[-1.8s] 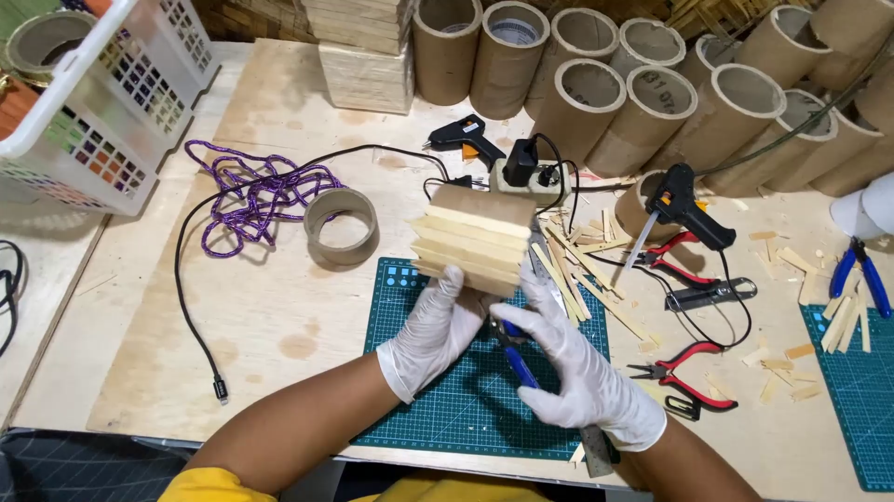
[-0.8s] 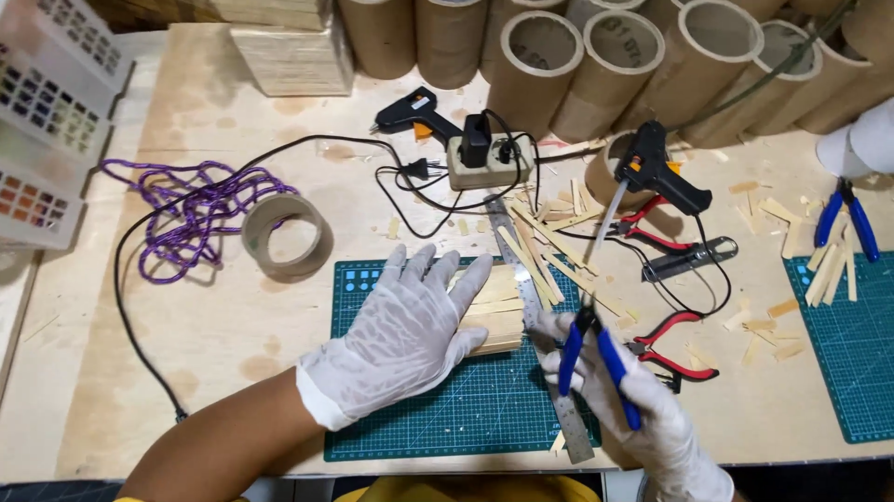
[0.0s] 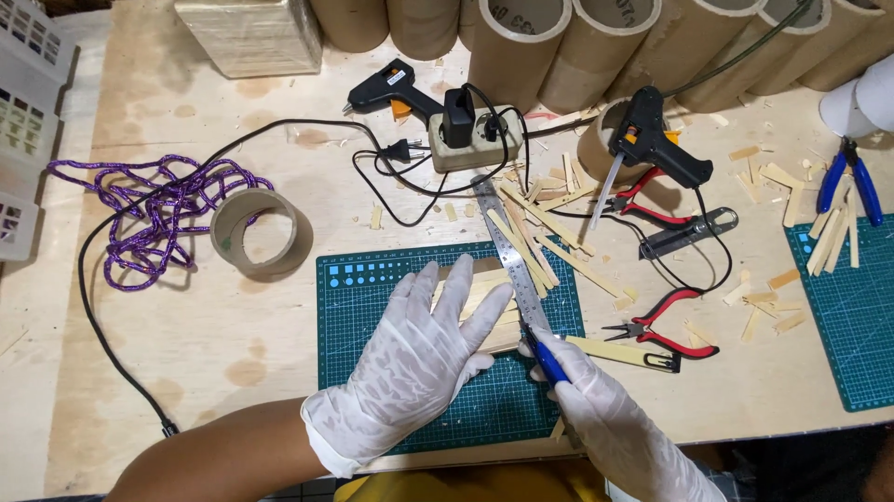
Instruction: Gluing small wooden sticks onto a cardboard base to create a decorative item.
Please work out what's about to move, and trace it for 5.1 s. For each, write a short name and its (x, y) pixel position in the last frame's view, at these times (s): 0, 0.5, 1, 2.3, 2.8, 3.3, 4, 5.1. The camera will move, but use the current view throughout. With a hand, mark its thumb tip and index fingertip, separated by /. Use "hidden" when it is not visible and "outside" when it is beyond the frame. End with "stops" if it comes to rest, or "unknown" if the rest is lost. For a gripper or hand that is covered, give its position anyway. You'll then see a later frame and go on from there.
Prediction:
blue-handled cutting pliers: (545, 357) (546, 356) (542, 351) (540, 349) (531, 346) (547, 355) (538, 344) (530, 339)
left hand: (495, 366)/(509, 284) (492, 366)/(510, 285) (491, 364)/(505, 287) (490, 367)/(502, 290) (487, 369)/(504, 292) (495, 365)/(500, 284) (491, 352)/(491, 271) (493, 349)/(493, 266)
right hand: (559, 371)/(548, 334) (552, 345)/(529, 327) (560, 361)/(532, 326) (541, 360)/(540, 341) (538, 345)/(531, 385) (551, 379)/(543, 350) (539, 363)/(539, 326) (528, 346)/(519, 316)

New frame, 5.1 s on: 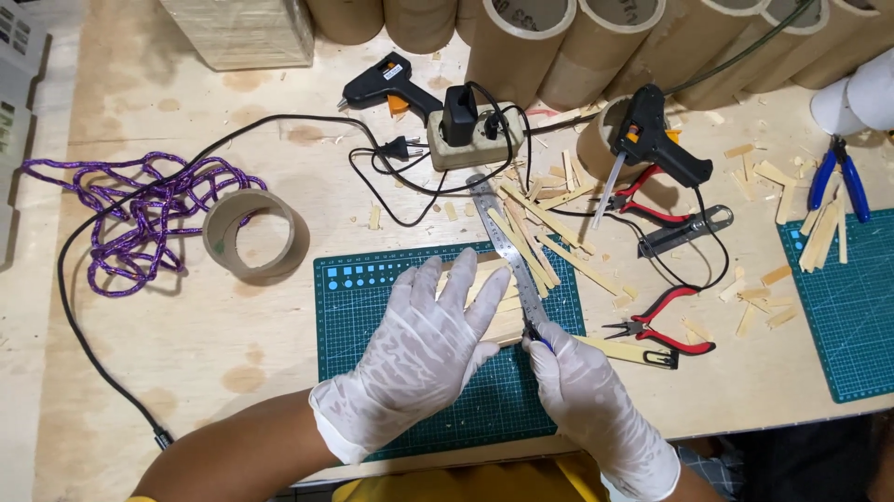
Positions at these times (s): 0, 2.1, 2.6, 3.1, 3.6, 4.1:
blue-handled cutting pliers: (538, 337) hidden (526, 299) (550, 325) stops

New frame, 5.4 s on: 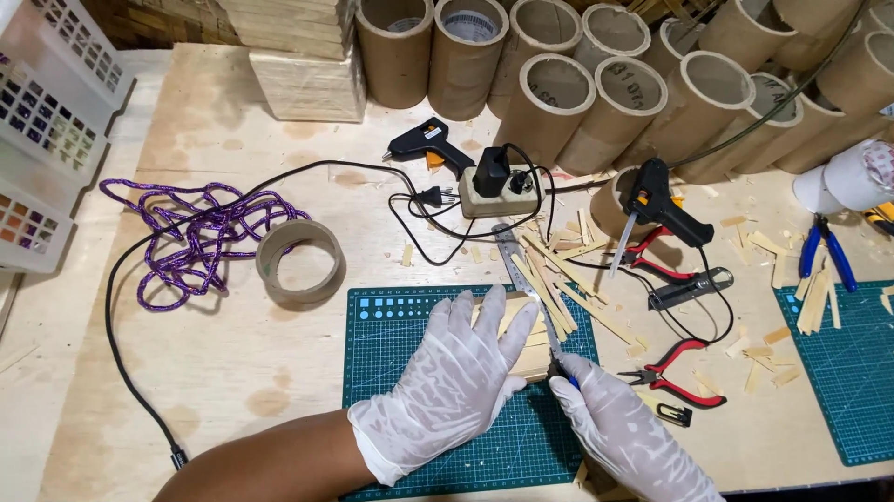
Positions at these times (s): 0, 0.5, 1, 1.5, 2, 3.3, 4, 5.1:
blue-handled cutting pliers: (563, 374) (564, 374) (567, 378) (567, 379) (565, 375) (598, 431) (593, 415) (581, 376)
left hand: (524, 387)/(531, 302) (527, 386)/(531, 302) (523, 389)/(532, 302) (527, 386)/(532, 302) (528, 386)/(534, 300) (537, 381)/(518, 279) (500, 407)/(513, 310) (523, 402)/(559, 364)
right hand: (557, 386)/(554, 356) (553, 385)/(555, 356) (555, 387)/(558, 358) (552, 382)/(556, 352) (553, 382)/(554, 351) (583, 458)/(563, 408) (580, 426)/(554, 373) (578, 394)/(561, 340)

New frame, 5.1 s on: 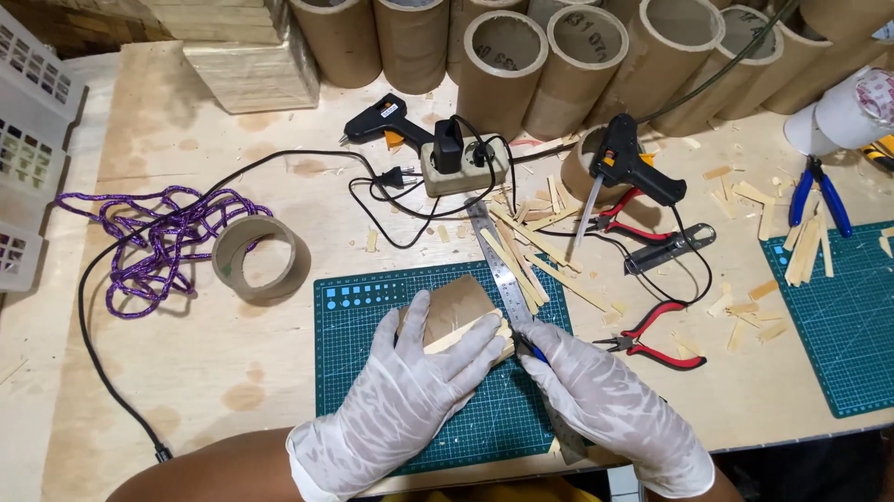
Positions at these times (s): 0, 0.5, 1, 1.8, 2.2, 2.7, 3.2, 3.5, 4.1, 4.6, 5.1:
left hand: (481, 379)/(507, 340) (477, 379)/(503, 334) (448, 356)/(497, 331) (443, 360)/(497, 335) (454, 357)/(497, 337) (455, 367)/(498, 340) (454, 352)/(493, 336) (454, 354)/(496, 336) (443, 364)/(497, 337) (461, 355)/(493, 329) (462, 360)/(494, 330)
right hand: (531, 368)/(511, 315) (526, 372)/(510, 318) (526, 364)/(512, 321) (536, 380)/(524, 326) (523, 373)/(513, 325) (526, 369)/(505, 327) (537, 363)/(515, 325) (534, 359)/(509, 326) (530, 361)/(515, 324) (537, 357)/(523, 331) (540, 362)/(525, 332)

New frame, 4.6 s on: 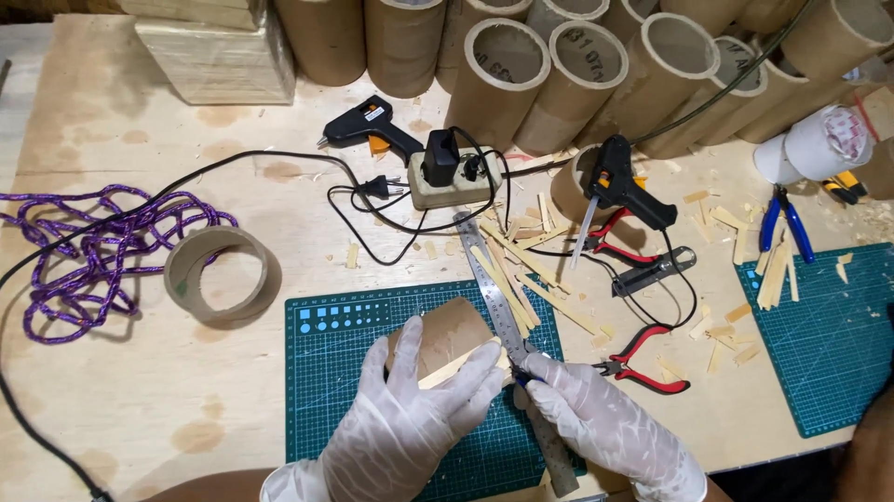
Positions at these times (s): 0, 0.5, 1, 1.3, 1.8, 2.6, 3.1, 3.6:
left hand: (461, 389)/(502, 364) (464, 396)/(503, 366) (456, 391)/(501, 365) (456, 388)/(503, 370) (457, 405)/(501, 375) (447, 415)/(496, 365) (453, 411)/(495, 369) (465, 412)/(492, 362)
right hand: (536, 386)/(518, 356) (538, 391)/(519, 356) (532, 388)/(509, 352) (527, 388)/(501, 350) (518, 390)/(504, 342) (510, 378)/(493, 346) (500, 384)/(501, 358) (491, 373)/(487, 337)

